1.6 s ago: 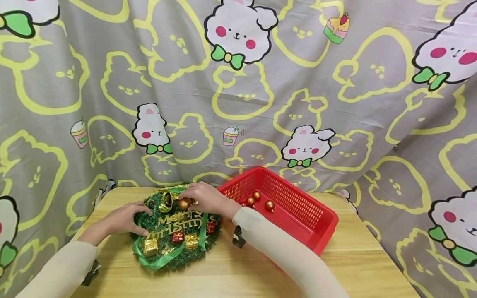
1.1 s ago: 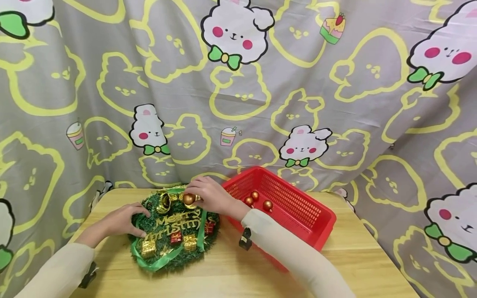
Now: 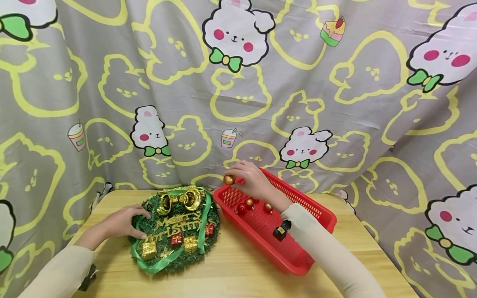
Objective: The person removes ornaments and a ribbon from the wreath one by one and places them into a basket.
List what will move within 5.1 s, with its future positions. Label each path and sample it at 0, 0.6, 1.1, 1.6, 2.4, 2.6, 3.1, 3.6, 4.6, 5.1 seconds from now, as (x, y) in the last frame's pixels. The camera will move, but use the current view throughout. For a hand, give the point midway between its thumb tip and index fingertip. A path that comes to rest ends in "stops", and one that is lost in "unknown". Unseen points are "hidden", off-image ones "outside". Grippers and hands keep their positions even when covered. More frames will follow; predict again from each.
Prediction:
gold ball ornament: (229, 179) (249, 177) (259, 183) (260, 192) (258, 201) (257, 202) (258, 204) stops
right hand: (227, 181) (248, 178) (259, 186) (259, 194) (258, 202) (257, 204) (257, 206) (258, 208) (257, 204) (248, 192)

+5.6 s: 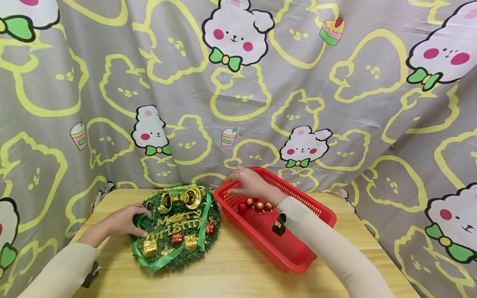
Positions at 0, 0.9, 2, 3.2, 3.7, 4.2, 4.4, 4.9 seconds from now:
green satin ribbon: (209, 199) (209, 199) (209, 199) (197, 174) (198, 169) (209, 166) (214, 164) (224, 160)
right hand: (226, 188) (198, 181) (198, 188) (194, 175) (196, 169) (208, 166) (214, 164) (225, 159)

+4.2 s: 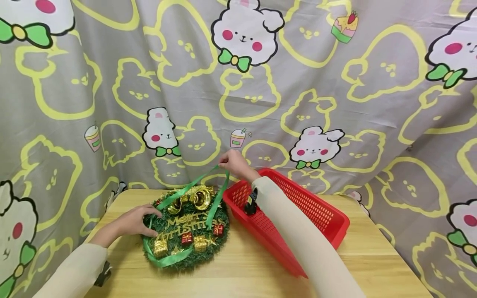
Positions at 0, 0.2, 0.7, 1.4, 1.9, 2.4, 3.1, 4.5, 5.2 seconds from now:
green satin ribbon: (218, 167) (222, 165) (233, 161) (246, 154) (265, 156) (280, 163) (312, 169) (325, 177) (301, 180)
right hand: (217, 167) (223, 165) (234, 160) (251, 152) (277, 151) (300, 153) (342, 152) (352, 150) (314, 153)

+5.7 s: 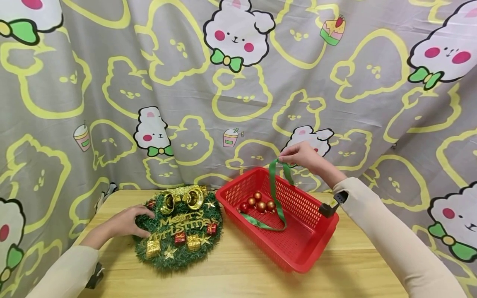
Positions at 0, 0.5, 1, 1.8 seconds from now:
green satin ribbon: (273, 184) (263, 198) (273, 213) (271, 223)
right hand: (280, 159) (279, 172) (286, 195) (276, 211)

